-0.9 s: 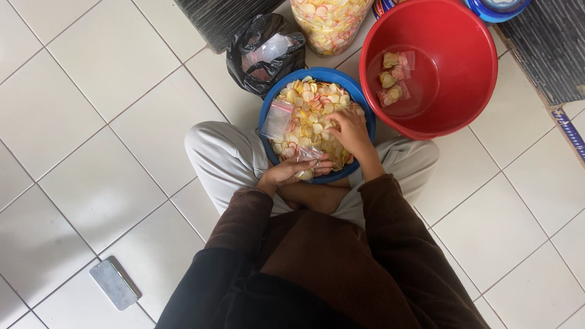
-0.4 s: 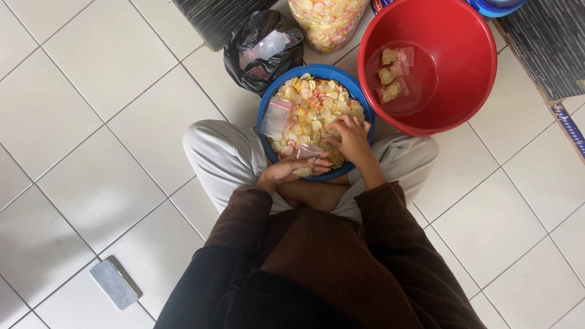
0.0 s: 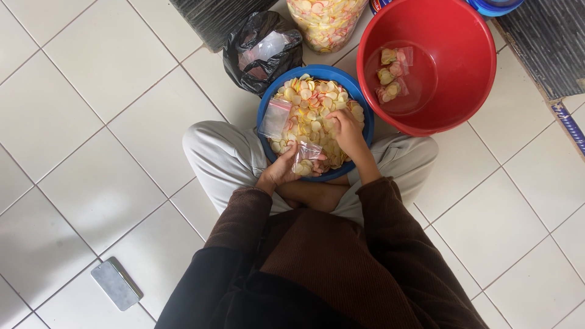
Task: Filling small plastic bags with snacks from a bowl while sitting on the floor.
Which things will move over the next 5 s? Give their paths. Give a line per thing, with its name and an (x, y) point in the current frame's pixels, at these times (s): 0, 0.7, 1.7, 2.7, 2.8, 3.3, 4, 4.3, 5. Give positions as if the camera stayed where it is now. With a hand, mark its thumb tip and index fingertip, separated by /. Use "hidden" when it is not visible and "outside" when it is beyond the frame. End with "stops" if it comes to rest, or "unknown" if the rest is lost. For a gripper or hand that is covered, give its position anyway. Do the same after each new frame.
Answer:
right hand: (334, 119)/(327, 116) (308, 118)/(311, 109) (311, 113)/(311, 102) (329, 112)/(330, 101) (324, 114)/(327, 106) (340, 114)/(337, 115) (314, 121)/(319, 118) (308, 122)/(314, 114) (352, 103)/(341, 114)

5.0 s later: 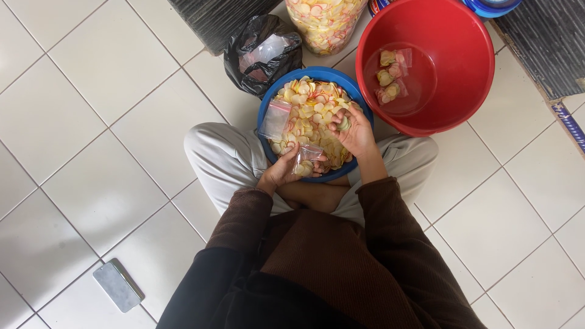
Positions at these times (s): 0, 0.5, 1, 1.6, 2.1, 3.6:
small clear zip bag with crackers: (307, 159) (308, 159) (307, 158) (306, 157) (295, 148) (290, 148)
small handful of round crackers: (345, 122) hidden hidden (333, 110) (334, 145) (319, 137)
left hand: (296, 140)/(325, 157) (295, 139)/(325, 157) (295, 136)/(325, 155) (295, 138)/(323, 156) (281, 133)/(309, 140) (273, 134)/(303, 140)
right hand: (351, 104)/(340, 116) (306, 96)/(307, 92) (303, 89)/(304, 84) (327, 102)/(326, 97) (324, 143)/(325, 142) (310, 135)/(314, 138)

